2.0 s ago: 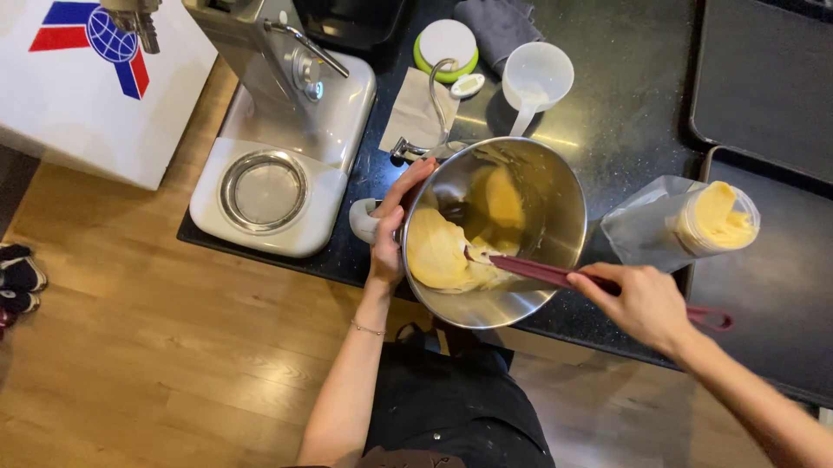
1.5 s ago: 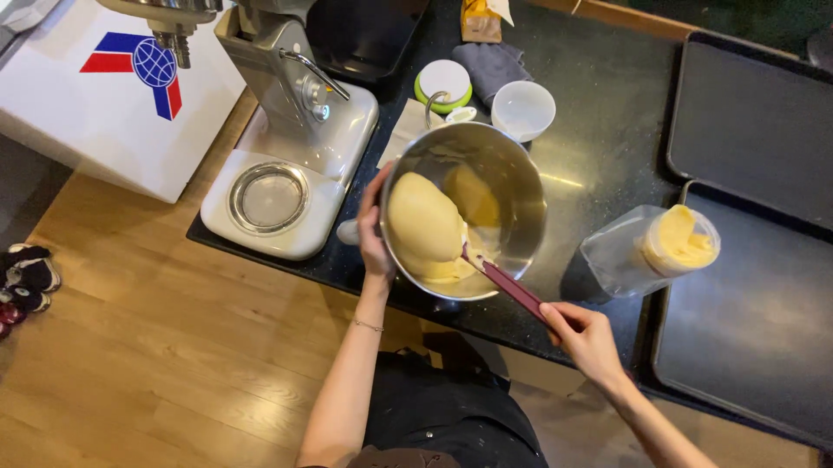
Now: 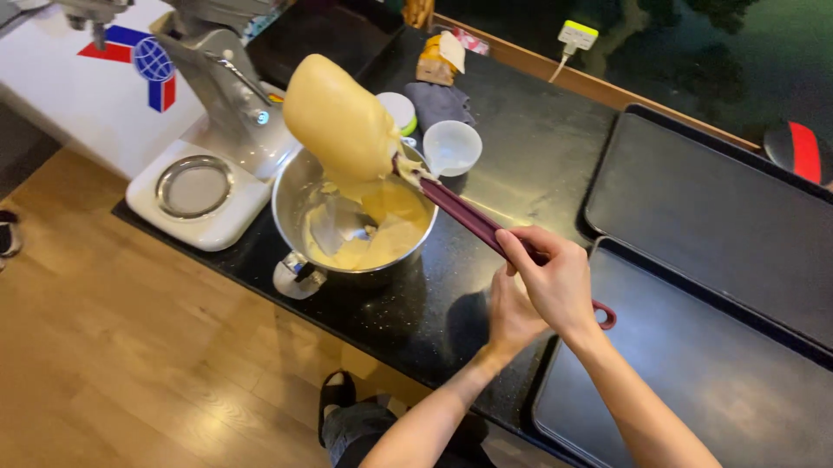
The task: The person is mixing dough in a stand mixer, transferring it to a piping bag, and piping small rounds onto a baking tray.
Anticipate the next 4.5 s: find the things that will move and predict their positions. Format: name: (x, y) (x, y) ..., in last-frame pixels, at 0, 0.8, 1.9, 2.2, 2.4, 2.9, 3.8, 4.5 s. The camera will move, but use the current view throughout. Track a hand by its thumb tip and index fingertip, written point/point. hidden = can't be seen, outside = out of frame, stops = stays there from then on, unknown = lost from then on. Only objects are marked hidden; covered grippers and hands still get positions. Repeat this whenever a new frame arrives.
maroon-handled spatula: (436, 195) (606, 252) (727, 281) (753, 287) (606, 204) (430, 198) (431, 183) (431, 183)
piping bag of yellow dough: hidden (452, 250) (533, 268) (507, 265) (494, 274) (444, 285) (459, 290) (490, 264)
clear plastic jar: hidden (437, 273) (528, 278) (502, 290) (488, 291) (439, 284) (478, 287) (478, 287)
left hand: (564, 306)/(532, 262) (462, 301)/(418, 212) (581, 290)/(551, 236) (528, 307)/(492, 239) (507, 310)/(478, 247) (496, 314)/(452, 264) (451, 325)/(473, 334) (448, 256)/(470, 245)
right hand: (503, 239)/(506, 239) (691, 348)/(678, 339) unknown

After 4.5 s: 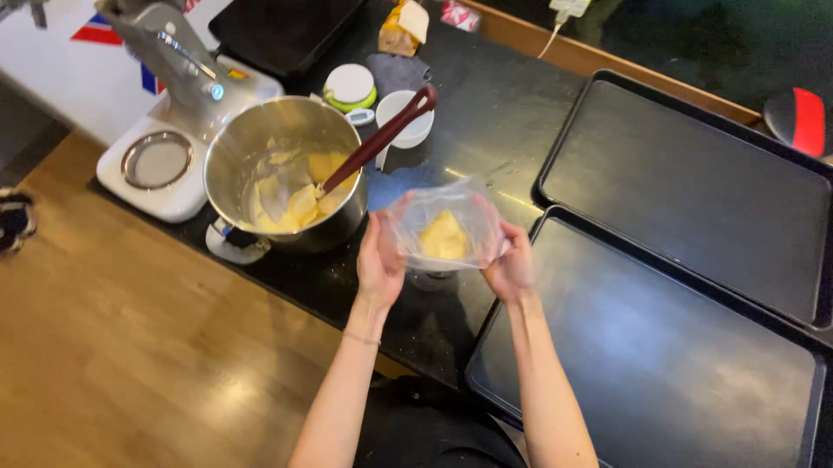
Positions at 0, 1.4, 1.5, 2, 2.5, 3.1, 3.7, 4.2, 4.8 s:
piping bag of yellow dough: (442, 234) (749, 258) (746, 264) (715, 240) (747, 205) (662, 219) (616, 216) (606, 217) (612, 224)
dark baking tray: (651, 371) (651, 371) (651, 371) (651, 371) (651, 371) (674, 308) (623, 243) stops
left hand: (370, 220)/(393, 209) outside outside (739, 134)/(729, 158) (783, 234)/(783, 201) (548, 229)/(541, 228) (578, 224)/(617, 232) (571, 223)/(610, 233) (573, 223)/(610, 233)
right hand: (502, 227)/(479, 209) (731, 218)/(727, 204) (741, 211)/(731, 227) (780, 190)/(719, 178) (739, 193)/(744, 186) (708, 211)/(691, 213) (638, 193)/(632, 202) (626, 194)/(617, 210) (647, 209)/(629, 224)

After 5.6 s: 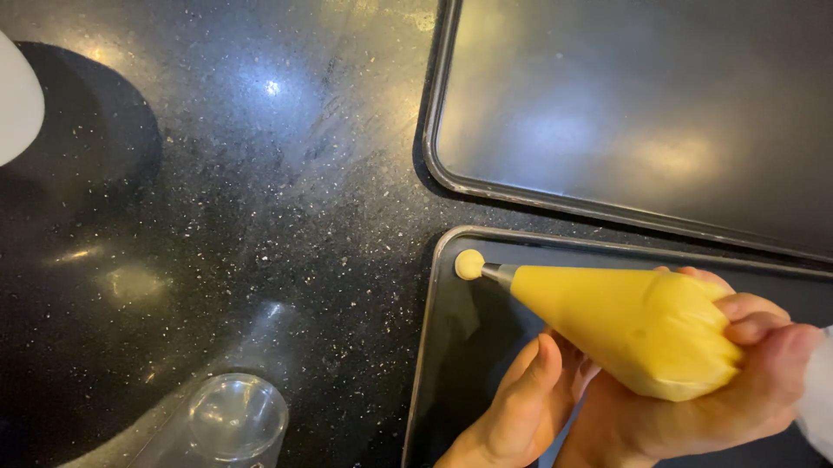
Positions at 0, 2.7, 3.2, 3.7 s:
piping bag of yellow dough: (638, 325) (656, 321) (775, 377) (695, 366)
left hand: (540, 347)/(607, 298) (589, 324)/(630, 295) (770, 422)/(743, 305) (626, 351)/(676, 328)
right hand: (801, 348)/(723, 346) (812, 362)/(735, 347) unknown

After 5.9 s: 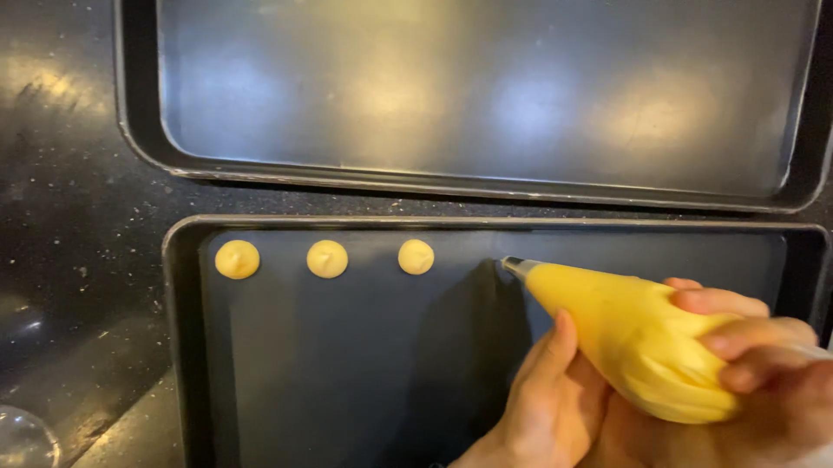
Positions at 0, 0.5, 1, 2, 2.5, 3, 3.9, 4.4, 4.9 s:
piping bag of yellow dough: (638, 338) (639, 337) (640, 341) (662, 361) (667, 354) (673, 364) (715, 383) (690, 383) (697, 384)
left hand: (568, 320)/(633, 297) (556, 309)/(626, 291) (566, 315)/(637, 295) (605, 330)/(670, 318) (595, 320)/(664, 312) (605, 334)/(665, 318) (662, 368)/(714, 351) (625, 341)/(690, 343) (640, 351)/(698, 345)
right hand: outside/(831, 368) outside unknown

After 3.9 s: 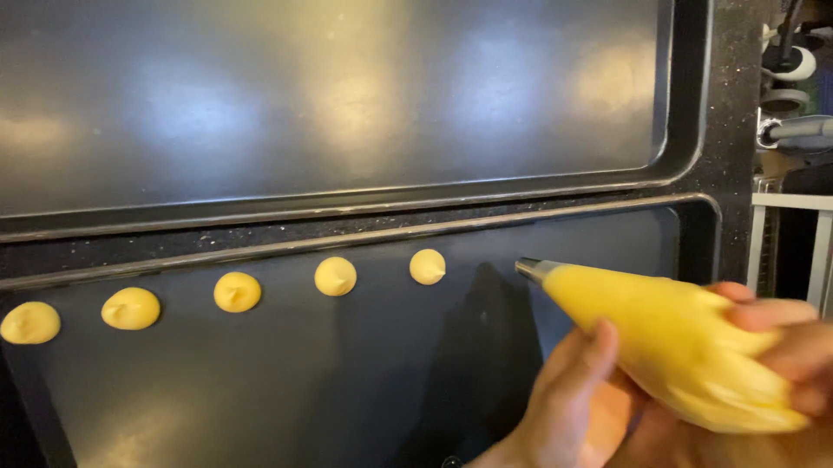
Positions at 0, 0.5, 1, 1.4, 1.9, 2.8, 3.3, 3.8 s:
piping bag of yellow dough: (670, 341) (649, 345) (653, 345) (637, 334) (678, 350) (655, 364) (643, 360) (697, 374)
left hand: (610, 338)/(669, 305) (576, 315)/(646, 301) (587, 324)/(652, 302) (598, 334)/(639, 295) (630, 336)/(678, 312) (618, 327)/(664, 315) (644, 340)/(677, 311) (683, 334)/(726, 330)

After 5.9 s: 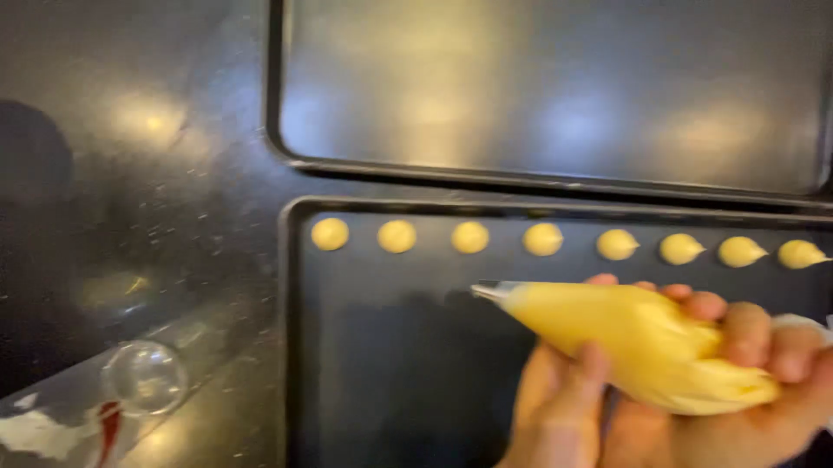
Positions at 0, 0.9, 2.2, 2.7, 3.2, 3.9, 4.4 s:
piping bag of yellow dough: (631, 341) (390, 329) (417, 316) (466, 335) (461, 337) (468, 335) (522, 362)
left hand: (607, 352)/(620, 281) (346, 318)/(413, 291) (336, 332)/(410, 283) (398, 326)/(469, 295) (403, 320)/(470, 295) (377, 334)/(449, 288) (381, 370)/(469, 296)

